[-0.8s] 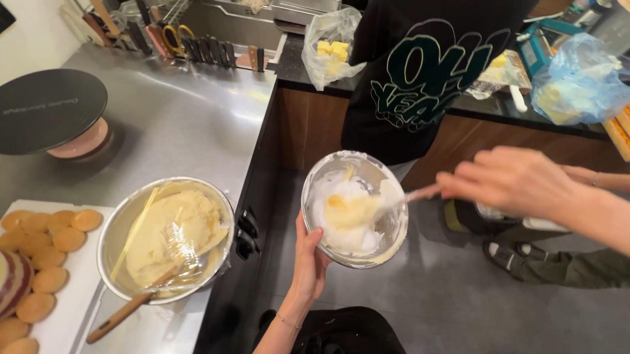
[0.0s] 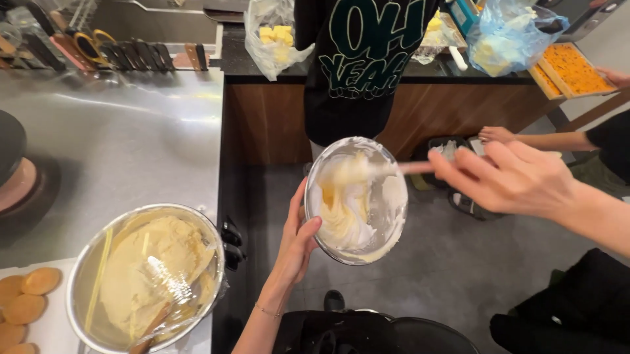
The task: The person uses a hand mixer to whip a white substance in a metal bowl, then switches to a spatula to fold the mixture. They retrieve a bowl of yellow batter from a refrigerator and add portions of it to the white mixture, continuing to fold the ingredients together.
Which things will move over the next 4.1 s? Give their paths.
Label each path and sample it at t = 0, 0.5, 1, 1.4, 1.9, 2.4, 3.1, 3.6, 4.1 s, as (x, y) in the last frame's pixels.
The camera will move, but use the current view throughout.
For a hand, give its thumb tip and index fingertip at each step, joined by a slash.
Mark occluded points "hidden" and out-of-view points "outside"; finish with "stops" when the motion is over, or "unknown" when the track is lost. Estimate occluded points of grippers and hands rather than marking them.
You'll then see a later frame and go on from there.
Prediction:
metal bowl of white meringue mixture: (356, 201) (375, 184) (368, 183) (371, 167) (370, 184) (348, 173) (352, 185) (352, 183) (372, 184)
pink-handled spatula: (404, 168) (415, 206) (418, 205) (420, 183) (418, 154) (390, 196) (406, 191) (418, 187) (416, 181)
left hand: (319, 218)/(305, 179) (347, 220)/(321, 174) (342, 209)/(318, 175) (357, 211)/(314, 168) (351, 212)/(317, 175) (323, 205)/(303, 175) (325, 212)/(302, 174) (327, 216)/(305, 176) (345, 212)/(320, 175)
right hand: (438, 170)/(433, 156) (449, 211)/(436, 243) (460, 218)/(453, 204) (454, 192)/(437, 222) (434, 159)/(450, 157) (400, 199)/(413, 188) (419, 192)/(425, 184) (452, 196)/(457, 188) (443, 210)/(441, 196)

